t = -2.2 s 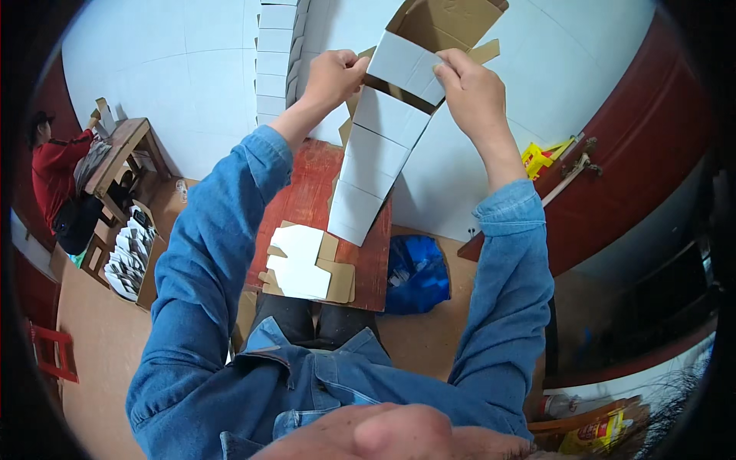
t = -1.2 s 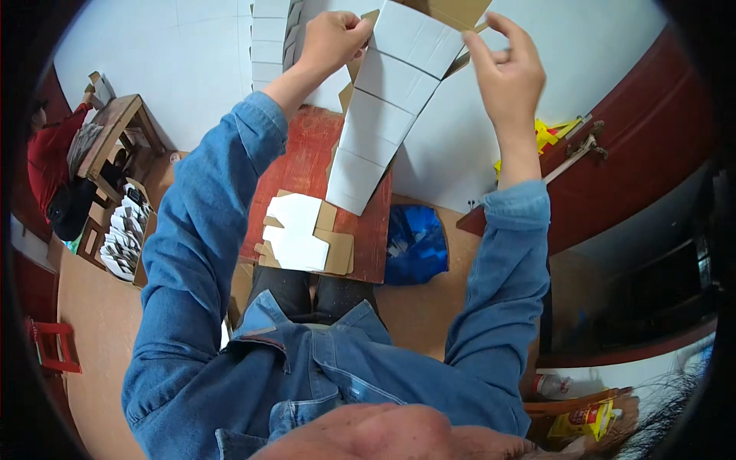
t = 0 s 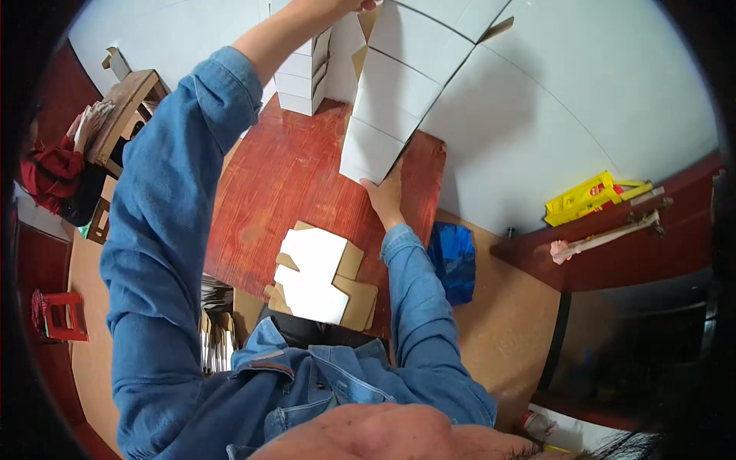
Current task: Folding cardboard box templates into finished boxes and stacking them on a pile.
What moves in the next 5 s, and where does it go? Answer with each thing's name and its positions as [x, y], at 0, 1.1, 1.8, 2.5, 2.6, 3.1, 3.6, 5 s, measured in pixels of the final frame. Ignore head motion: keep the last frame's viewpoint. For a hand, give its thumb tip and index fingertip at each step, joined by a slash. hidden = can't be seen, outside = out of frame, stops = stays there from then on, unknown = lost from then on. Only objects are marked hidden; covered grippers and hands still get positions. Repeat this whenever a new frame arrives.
white cardboard box with open lid: [452, 15] hidden outside hidden hidden hidden hidden outside
tall stack of white boxes: [393, 98] [354, 50] [356, 54] [349, 66] [347, 72] [343, 80] [345, 80] [312, 155]
left hand: outside [246, 113]/[249, 115] [242, 241]/[245, 245] [252, 257]/[254, 260] [254, 254]/[255, 257] [322, 136]/[313, 116] [332, 132]/[316, 116] [267, 257]/[261, 233]
right hand: [364, 180]/[402, 154] [343, 125]/[371, 104] [349, 121]/[378, 102] [349, 136]/[372, 114] [345, 141]/[366, 119] [344, 138]/[363, 123] [348, 133]/[363, 119] [428, 297]/[435, 285]

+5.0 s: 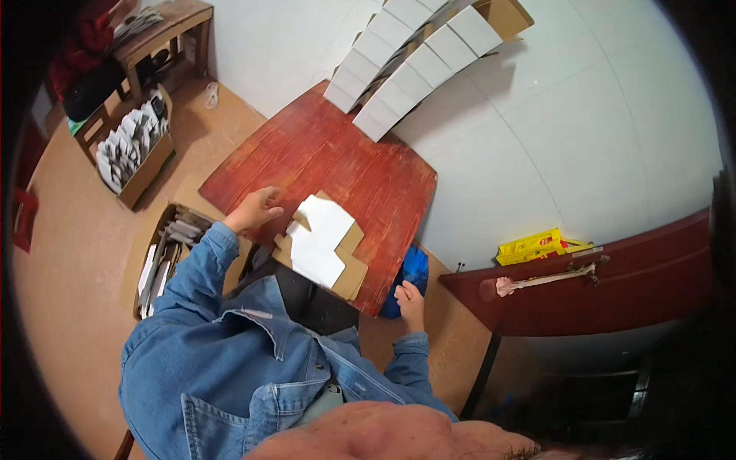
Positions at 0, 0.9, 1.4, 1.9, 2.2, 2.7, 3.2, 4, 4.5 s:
white and brown folding box template: [321, 243] [320, 238] [351, 243] [336, 279] [331, 286] [324, 283] [317, 279] [312, 278] [311, 283]
left hand: [281, 211]/[280, 189] [293, 261]/[287, 237] [277, 236]/[276, 223] [324, 304]/[328, 292] [318, 310]/[315, 306] [313, 315]/[319, 311] [303, 285]/[304, 274] [310, 294]/[308, 272] [316, 299]/[312, 275]
right hand: [398, 288]/[404, 280] [323, 261]/[343, 255] [369, 272]/[365, 260] [353, 291]/[341, 289] [370, 297]/[355, 281] [342, 292]/[349, 270] [350, 270]/[348, 261] [339, 271]/[337, 257] [332, 277]/[326, 260]

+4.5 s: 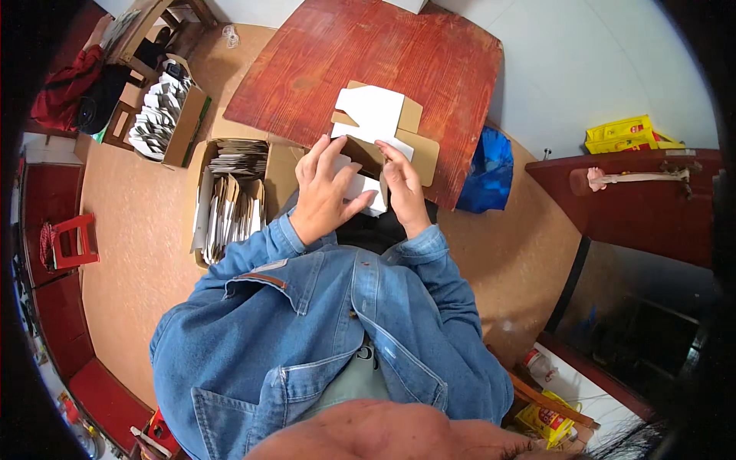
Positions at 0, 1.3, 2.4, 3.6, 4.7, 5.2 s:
white and brown folding box template: [362, 175] [356, 193] [356, 194] [354, 174] [380, 120] hidden
left hand: [371, 194]/[361, 164] [350, 226]/[359, 167] [343, 223]/[342, 158] [325, 139]/[331, 127] [349, 147]/[356, 141] unknown
right hand: [387, 163]/[379, 144] [375, 169]/[368, 163] [368, 189]/[367, 169] [414, 156]/[396, 152] [434, 161]/[439, 152] [430, 167]/[439, 155]

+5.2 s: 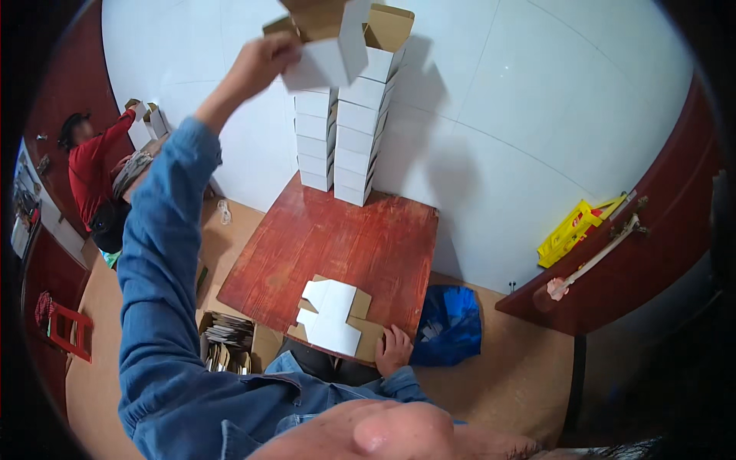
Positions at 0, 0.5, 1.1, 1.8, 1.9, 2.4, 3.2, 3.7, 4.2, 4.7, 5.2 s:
white and brown folding box template: [324, 48] [375, 32] [367, 35] [370, 39] [372, 41] [376, 43] [382, 46] hidden hidden hidden hidden
left hand: [297, 55]/[295, 54] [365, 12]/[364, 9] [359, 11]/[358, 7] [363, 11]/[361, 7] [365, 10]/[363, 7] [371, 10]/[371, 6] [370, 55]/[384, 11] [279, 175]/[279, 135] [247, 319]/[216, 300] [253, 313]/[217, 303] [252, 311]/[217, 301]
right hand: [381, 341]/[388, 330] [381, 342]/[386, 329] [381, 343]/[388, 330] [381, 344]/[387, 331] [382, 345]/[388, 331] [381, 343]/[387, 330] [382, 344]/[388, 330] [388, 342]/[397, 328] [406, 342]/[417, 344] [410, 342]/[414, 354] [409, 345]/[408, 356]

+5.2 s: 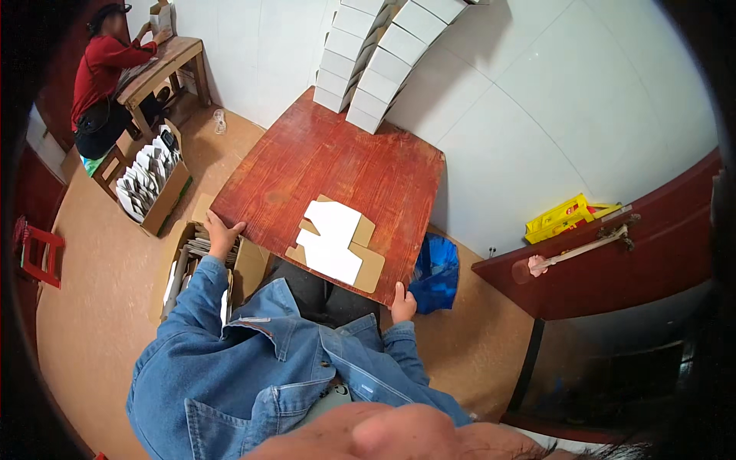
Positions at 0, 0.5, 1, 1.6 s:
left hand: [244, 224]/[208, 210] [244, 228]/[211, 211] [247, 212]/[223, 191] [241, 205]/[232, 183]
right hand: [401, 283]/[396, 295] [403, 288]/[404, 295] [461, 194]/[479, 184] outside

